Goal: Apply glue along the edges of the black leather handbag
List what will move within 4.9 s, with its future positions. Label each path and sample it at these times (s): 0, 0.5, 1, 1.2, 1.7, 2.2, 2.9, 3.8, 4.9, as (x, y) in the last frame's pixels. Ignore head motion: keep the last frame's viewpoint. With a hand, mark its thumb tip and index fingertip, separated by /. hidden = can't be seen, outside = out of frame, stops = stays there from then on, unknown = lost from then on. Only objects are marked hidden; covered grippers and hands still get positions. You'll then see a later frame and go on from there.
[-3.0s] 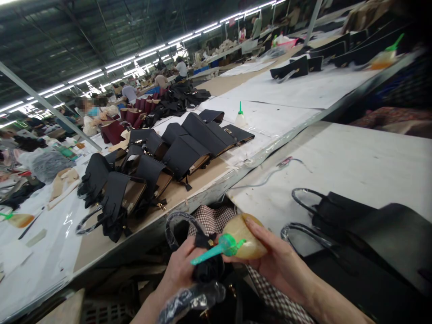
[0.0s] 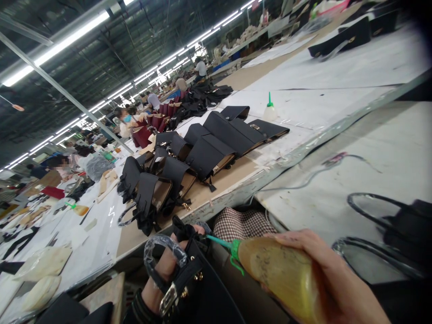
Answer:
amber glue bottle with green nozzle: hidden (300, 255) (287, 247) (283, 245) (287, 252) (292, 259) (288, 252) (290, 257) (307, 297)
black leather handbag with gold clasp: (197, 290) (210, 297) (221, 294) (220, 294) (220, 295) (221, 297) (221, 300) stops
left hand: (198, 240)/(202, 236) (212, 248)/(220, 242) (226, 243)/(231, 238) (227, 243)/(232, 239) (226, 245)/(231, 242) (227, 245)/(231, 242) (226, 246)/(230, 243) stops

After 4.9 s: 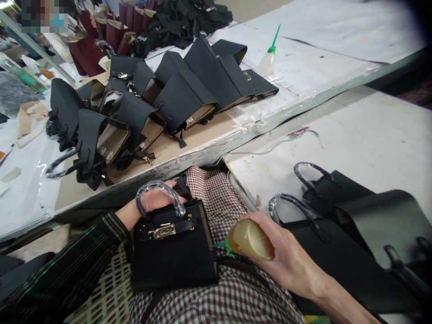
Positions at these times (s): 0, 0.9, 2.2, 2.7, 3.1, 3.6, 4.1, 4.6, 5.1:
amber glue bottle with green nozzle: (248, 239) (250, 238) (273, 208) (246, 207) (245, 206) (252, 214) (250, 216) (250, 220) (259, 248)
black leather handbag with gold clasp: (173, 245) (173, 247) (189, 228) (184, 226) (183, 227) (179, 233) (180, 238) stops
left hand: (187, 202)/(193, 197) (187, 203)/(192, 199) (185, 225)/(192, 224) (184, 243)/(195, 244) (182, 244)/(194, 246) (179, 256)/(191, 259) (174, 271)/(194, 270) (177, 268)/(195, 267) (181, 267)/(194, 265)
right hand: (242, 245)/(241, 223) (239, 244)/(243, 222) (270, 207)/(274, 196) (239, 208)/(245, 195) (238, 209)/(244, 195) (248, 211)/(253, 202) (244, 211)/(247, 208) (244, 213)/(245, 215) (255, 237)/(248, 237)

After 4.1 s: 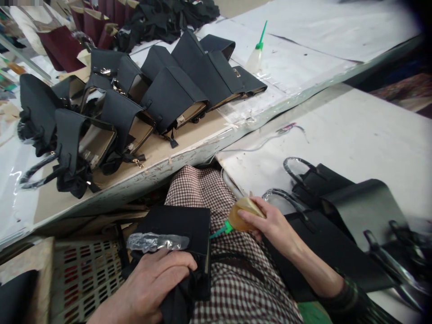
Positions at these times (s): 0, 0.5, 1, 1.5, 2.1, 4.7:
amber glue bottle with green nozzle: (245, 214) (245, 219) (255, 246) (250, 227) (253, 229) (286, 322)
black leather handbag with gold clasp: (175, 243) (176, 242) (177, 244) (179, 243) (179, 240) (185, 248)
left hand: (171, 279)/(191, 277) (173, 276)/(193, 273) (178, 275)/(191, 271) (181, 272)/(192, 273) (181, 270)/(190, 271) (120, 235)/(129, 237)
right hand: (239, 210)/(241, 206) (239, 212)/(239, 213) (251, 237)/(244, 236) (245, 222)/(246, 217) (246, 229)/(251, 216) (302, 299)/(254, 298)

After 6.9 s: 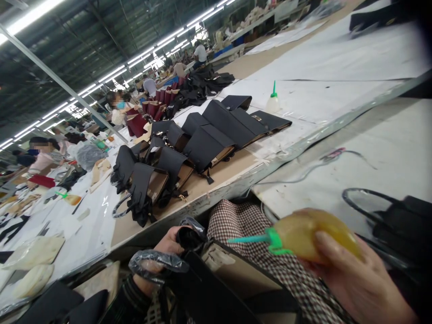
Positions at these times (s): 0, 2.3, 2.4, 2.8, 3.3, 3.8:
amber glue bottle with green nozzle: (313, 237) (321, 266) (332, 260) (309, 251) (296, 240) (301, 244)
black leather handbag with gold clasp: (216, 290) (228, 291) (224, 289) (222, 275) (223, 274) (224, 279)
left hand: (194, 249)/(189, 248) (207, 243)/(211, 235) (204, 243)/(210, 232) (221, 233)/(223, 229) (224, 234)/(228, 230) (225, 236)/(229, 232)
right hand: (307, 234)/(298, 217) (314, 266)/(324, 236) (321, 259)/(329, 234) (301, 252)/(307, 229) (289, 245)/(294, 222) (292, 248)/(298, 223)

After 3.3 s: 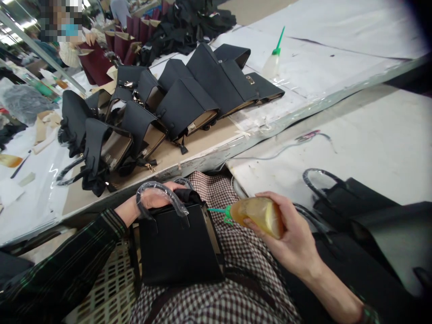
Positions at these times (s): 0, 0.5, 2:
amber glue bottle with green nozzle: (256, 214) (260, 219) (262, 252)
right hand: (248, 219)/(259, 198) (250, 223)/(263, 199) (251, 254)/(255, 235)

